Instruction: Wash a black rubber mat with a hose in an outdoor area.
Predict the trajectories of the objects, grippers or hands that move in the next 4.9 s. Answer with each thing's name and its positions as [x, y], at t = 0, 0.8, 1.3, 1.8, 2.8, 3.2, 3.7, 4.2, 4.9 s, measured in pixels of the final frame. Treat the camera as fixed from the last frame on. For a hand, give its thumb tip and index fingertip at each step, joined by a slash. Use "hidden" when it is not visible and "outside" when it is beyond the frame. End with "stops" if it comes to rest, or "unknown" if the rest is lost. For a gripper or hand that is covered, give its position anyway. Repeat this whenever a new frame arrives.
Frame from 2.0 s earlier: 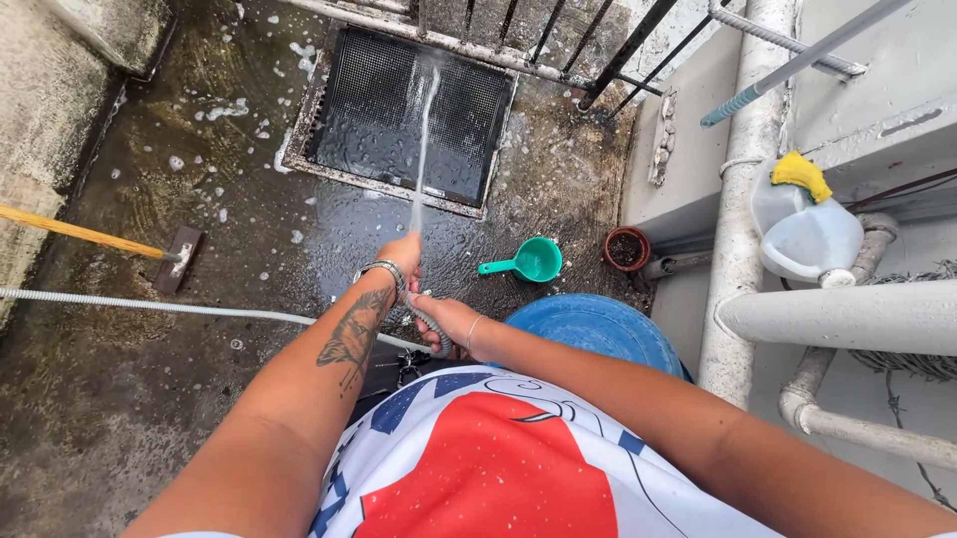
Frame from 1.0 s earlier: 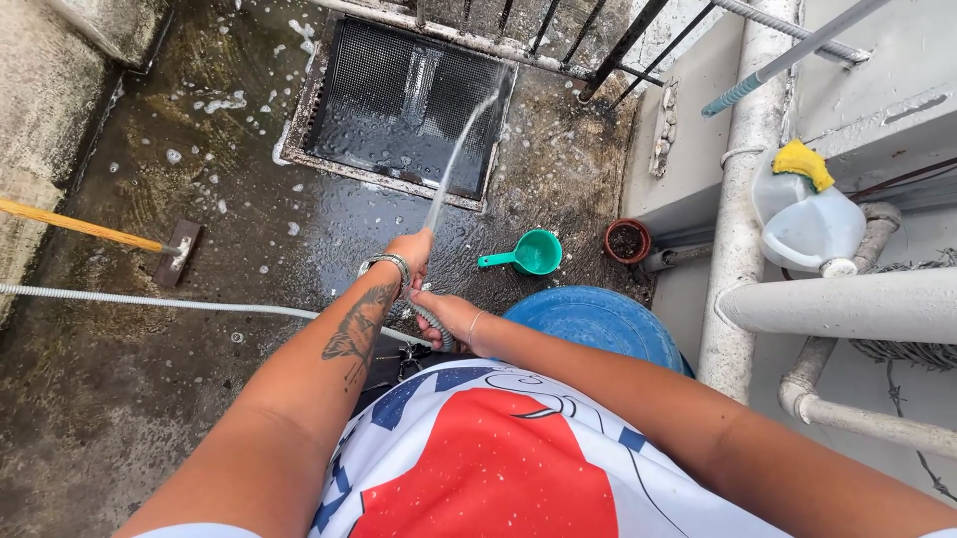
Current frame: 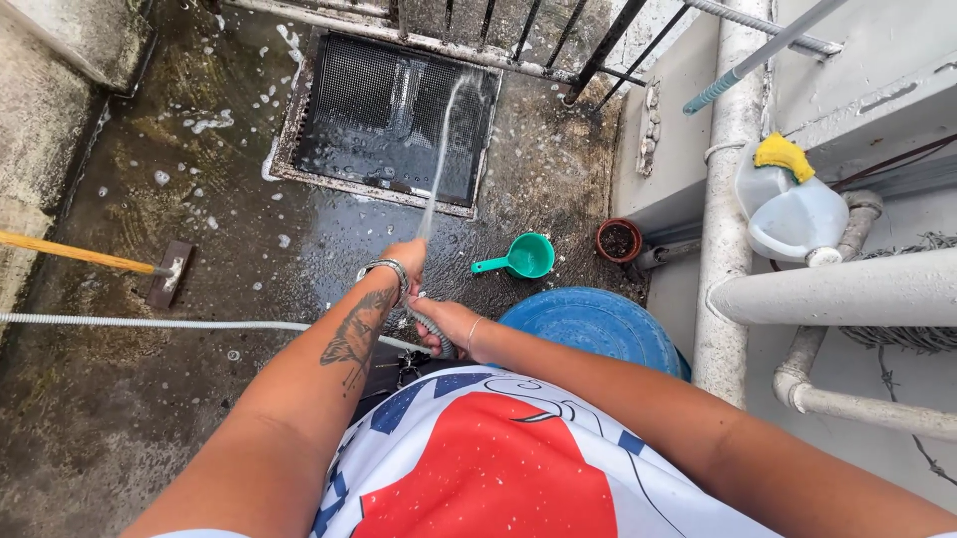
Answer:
grey corrugated hose: [232, 324] [229, 319] [220, 315] [146, 312] [75, 315] [133, 173] [153, 9] [250, 37] [305, 46]
left hand: [420, 242]/[422, 270] [403, 222]/[416, 256] [398, 215]/[411, 246] [344, 203]/[360, 237] [319, 208]/[321, 228] [346, 59]/[350, 82] outside/[336, 9] [384, 31]/[371, 52] [420, 52]/[414, 69]
right hand: [410, 298]/[424, 333] [414, 290]/[427, 325] [411, 280]/[423, 316] [354, 274]/[369, 309] [293, 274]/[299, 310] [333, 101]/[323, 131] outside [453, 60]/[450, 69] [455, 110]/[469, 123]

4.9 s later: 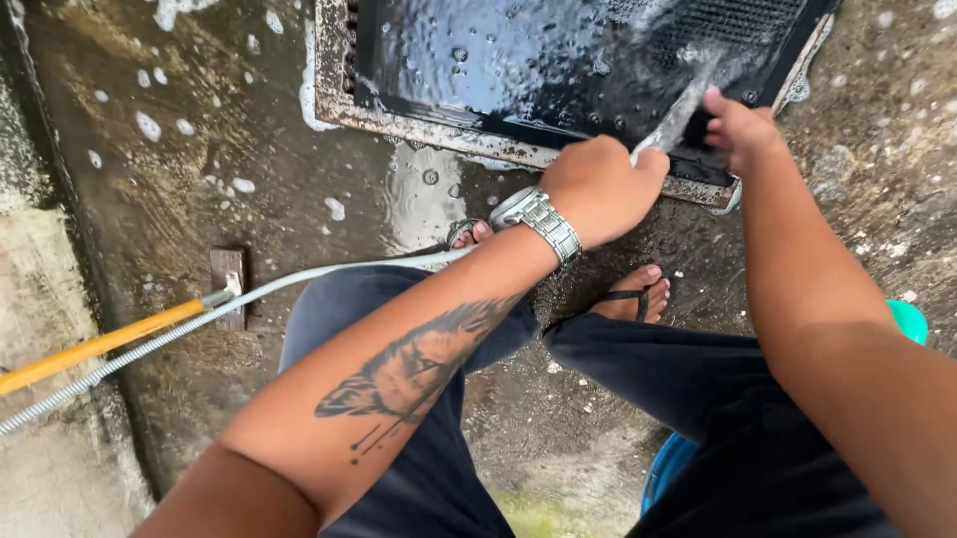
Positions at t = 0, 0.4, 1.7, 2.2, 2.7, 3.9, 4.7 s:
black rubber mat: [583, 67] [573, 63] outside outside hidden outside outside
grey corrugated hose: [269, 288] [281, 258] outside outside outside outside outside
left hand: [660, 150]/[623, 187] [709, 164]/[669, 228] [581, 385]/[565, 390] unknown
right hand: [711, 104]/[740, 122] [700, 90]/[740, 105] outside unknown

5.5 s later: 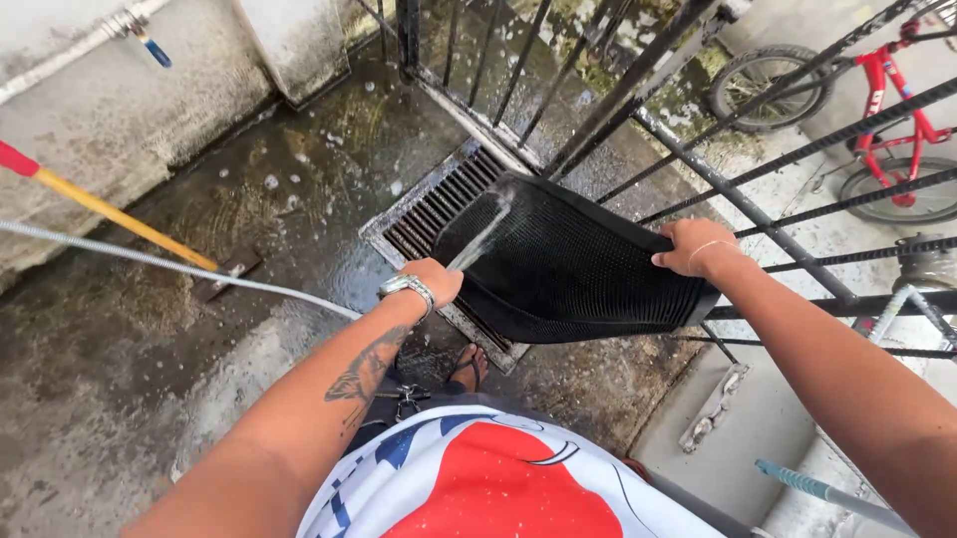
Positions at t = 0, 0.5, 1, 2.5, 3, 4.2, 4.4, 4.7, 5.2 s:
black rubber mat: [571, 262] [579, 279] [565, 263] [565, 274] [552, 282] [571, 238] [575, 213] [561, 233] [625, 276]
grey corrugated hose: [202, 273] [223, 293] [247, 293] [238, 317] [232, 324] [226, 331] [229, 335] [250, 339] [248, 322]
left hand: [459, 274]/[434, 293] [456, 294]/[432, 309] [501, 299]/[474, 313] [457, 319]/[439, 331] [420, 337]/[401, 344] [431, 364]/[417, 375] [431, 354]/[413, 367] [439, 345]/[421, 361] [481, 333]/[463, 352]
right hand: [655, 262]/[663, 234] [655, 256]/[661, 230] [656, 259]/[661, 230] [655, 274]/[663, 244] [639, 282]/[645, 254] [590, 189]/[594, 151] [643, 183]/[660, 145] [636, 203]/[657, 161] [649, 241]/[654, 197]

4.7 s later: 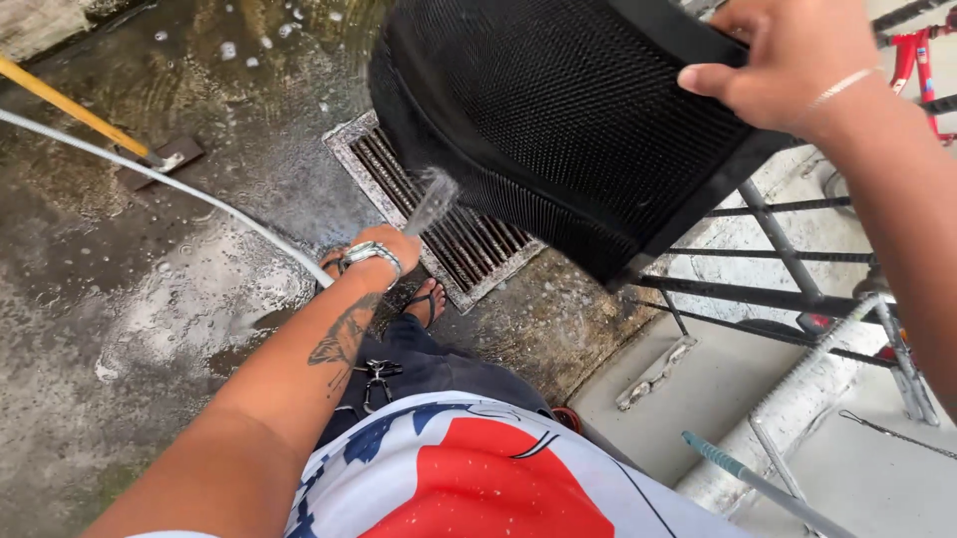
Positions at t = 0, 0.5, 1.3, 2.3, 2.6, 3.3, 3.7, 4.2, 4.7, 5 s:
black rubber mat: [568, 127] [625, 186] [539, 142] [469, 143] stops
grey corrugated hose: [194, 193] [192, 171] [179, 114] [149, 178] [120, 185] [87, 160] [63, 176] [94, 184] [109, 174] [101, 172]
left hand: [416, 233]/[393, 249] [464, 226]/[440, 244] [451, 201]/[420, 202] [433, 203]/[425, 222] [432, 200]/[417, 232] [403, 188]/[391, 227] [397, 200]/[378, 234] [388, 198]/[377, 225] [400, 193]/[382, 234] [402, 220]/[383, 246]
right hand: [687, 84]/[723, 36] [677, 140]/[693, 90] [801, 180]/[821, 168] [426, 248]/[402, 254] [383, 282]/[367, 267] [337, 275]/[345, 257] [315, 270]/[328, 261] [325, 266]/[313, 268] [341, 263]/[318, 296] [330, 275]/[314, 303]

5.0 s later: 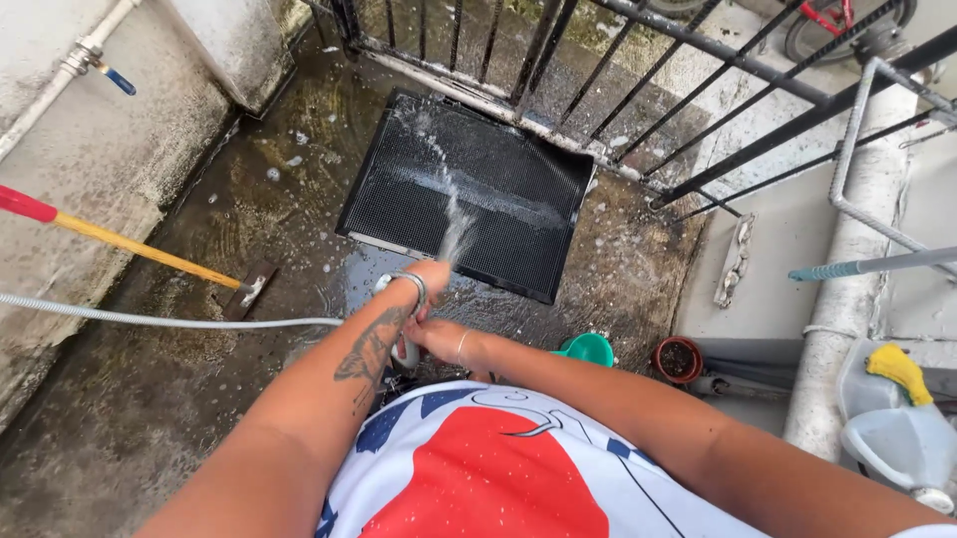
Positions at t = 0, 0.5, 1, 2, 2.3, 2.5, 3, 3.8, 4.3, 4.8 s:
grey corrugated hose: [224, 324] [224, 323] [222, 317] [221, 310] [223, 311] [224, 309] [233, 311] [294, 317] [301, 321] [300, 336]
left hand: [439, 265]/[435, 294] [410, 278]/[420, 316] [397, 285]/[415, 311] [388, 297]/[405, 315] [393, 289]/[410, 313] [399, 298]/[408, 314] [414, 301]/[419, 319] [472, 293]/[466, 322] [497, 295]/[480, 314] [506, 295]/[486, 303]
right hand: [404, 325]/[402, 354] [404, 349]/[404, 374] [403, 345]/[409, 369] [400, 344]/[410, 371] [398, 340]/[408, 367] [399, 345]/[407, 371] [405, 349]/[409, 377] [444, 344]/[441, 373] [457, 351]/[448, 376] [465, 348]/[457, 361]

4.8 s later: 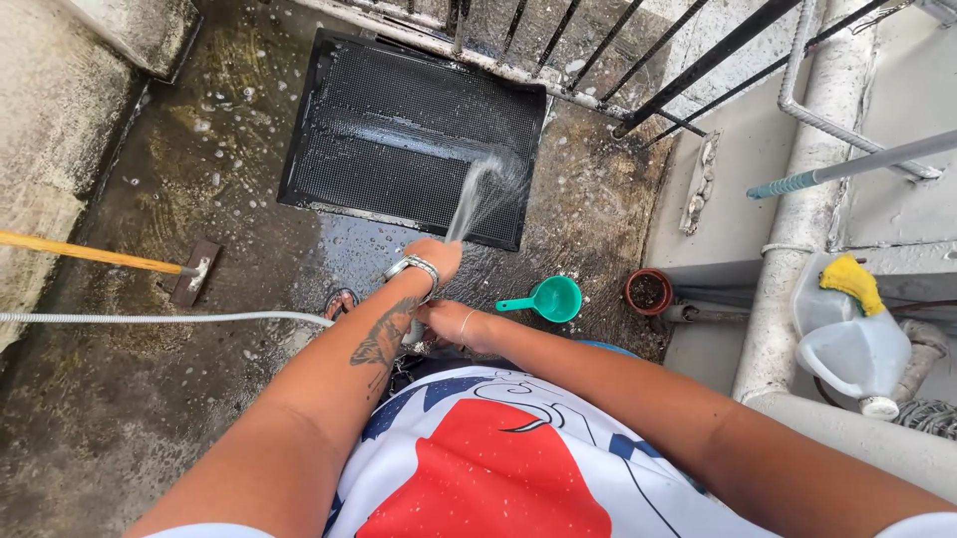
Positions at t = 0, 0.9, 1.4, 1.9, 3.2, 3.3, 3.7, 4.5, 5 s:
grey corrugated hose: [232, 315] [222, 301] [188, 320] [153, 306] [106, 306] [109, 304] [133, 294] [130, 297] [224, 303]
left hand: [455, 248]/[437, 257] [436, 238]/[424, 263] [402, 230]/[399, 274] [375, 228]/[375, 271] [330, 224]/[336, 262] [332, 228]/[339, 264] [363, 236]/[361, 272] [328, 235]/[345, 267] [435, 276]/[431, 304]
right hand: [411, 309]/[408, 322] [402, 304]/[402, 316] [379, 302]/[380, 312] [354, 300]/[357, 310] [312, 299]/[320, 315] [311, 299]/[323, 316] [330, 300]/[334, 312] [327, 320]/[332, 325] [395, 352]/[402, 360]

